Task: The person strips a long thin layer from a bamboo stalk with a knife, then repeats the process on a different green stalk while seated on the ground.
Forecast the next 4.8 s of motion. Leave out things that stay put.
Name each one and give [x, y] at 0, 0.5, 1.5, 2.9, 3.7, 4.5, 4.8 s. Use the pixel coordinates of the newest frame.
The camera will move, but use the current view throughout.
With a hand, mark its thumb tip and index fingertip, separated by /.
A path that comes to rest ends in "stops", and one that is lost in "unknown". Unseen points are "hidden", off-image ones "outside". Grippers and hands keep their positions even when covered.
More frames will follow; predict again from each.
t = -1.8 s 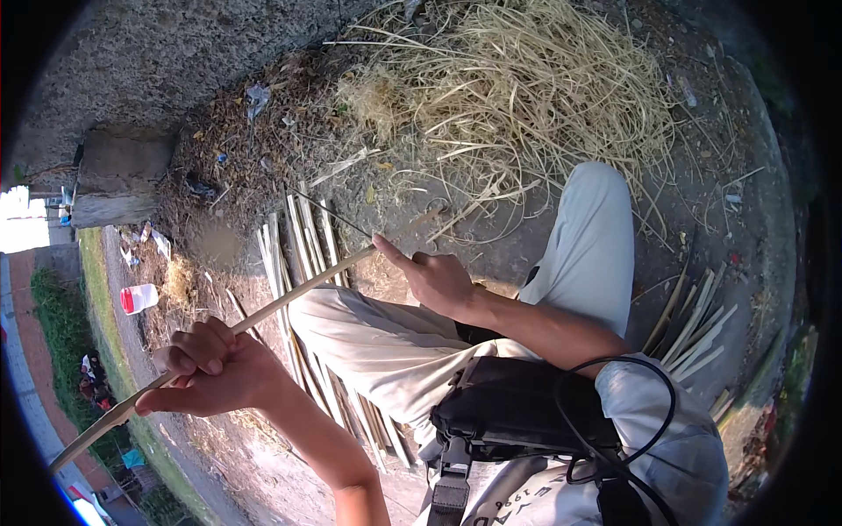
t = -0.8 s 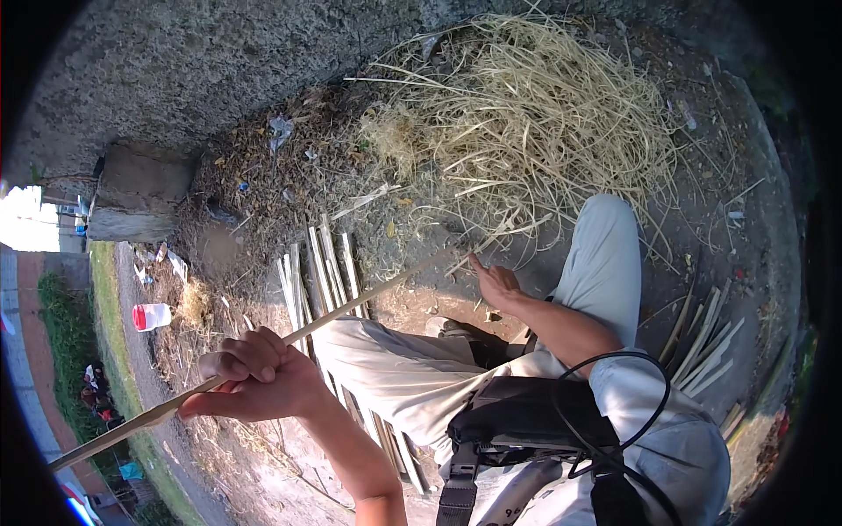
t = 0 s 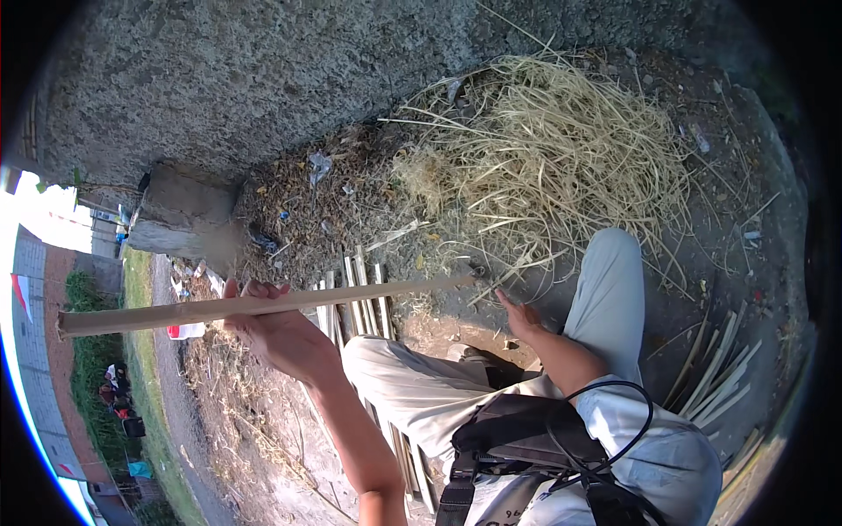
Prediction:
long green bamboo strip: [283, 302] [274, 258] [304, 290] [350, 133] [336, 126] [313, 162] [300, 173]
long knife with dark handle: [493, 287] [480, 272] [451, 268] [448, 198] [449, 196] [445, 204] [438, 207]
left hand: [225, 317]/[233, 282] [248, 251]/[258, 227] [253, 296]/[289, 281] [385, 212]/[369, 138] [445, 255]/[442, 247] [438, 248]/[443, 248] [418, 259]/[417, 262]
right hand: [515, 310]/[498, 286] [494, 297]/[486, 269] [475, 305]/[467, 270] [456, 243]/[464, 233] [461, 241]/[468, 235] [460, 249]/[468, 242] [455, 251]/[462, 244]

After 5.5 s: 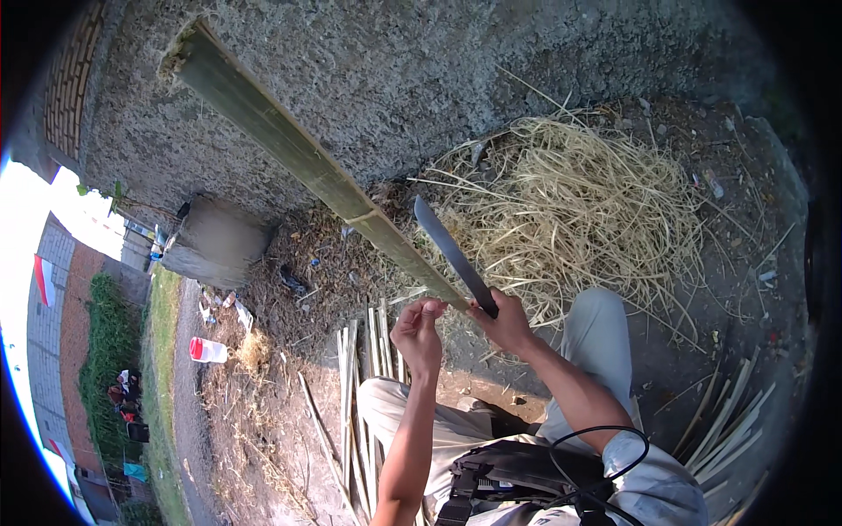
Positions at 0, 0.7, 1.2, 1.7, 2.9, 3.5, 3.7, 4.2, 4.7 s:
long green bamboo strip: [362, 217] [384, 192] [397, 187] [403, 185] [563, 249] [549, 257] [543, 257] [535, 260] [516, 270]
long knife with dark handle: [460, 264] [470, 258] [471, 255] [471, 254] [602, 239] [601, 239] [597, 237] [601, 238] [568, 248]
left hand: [430, 299]/[434, 299] [429, 274]/[405, 252] [413, 233]/[397, 213] [408, 229]/[404, 225] [423, 335]/[422, 323] [394, 338]/[390, 334] [381, 338]/[382, 343] [360, 333]/[368, 329] [424, 315]/[437, 284]
right hand: [471, 307]/[477, 301] [474, 301]/[482, 295] [477, 301]/[486, 295] [477, 300]/[485, 295] [589, 233]/[592, 236] [587, 234]/[591, 237] [582, 235]/[587, 239] [583, 235]/[589, 241] [545, 255]/[553, 257]

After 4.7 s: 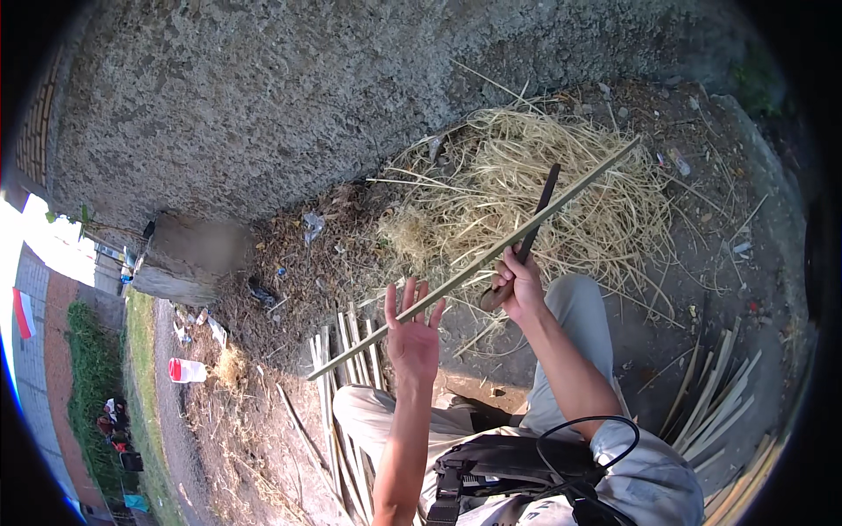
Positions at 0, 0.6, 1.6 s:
long green bamboo strip: [479, 263] [332, 341] [242, 351]
long knife with dark handle: [530, 237] [435, 302] [476, 337]
left hand: [387, 317]/[399, 284] [216, 375]/[230, 385] [128, 328]/[142, 354]
right hand: [507, 246]/[515, 247] [441, 330]/[449, 332] [491, 367]/[487, 360]

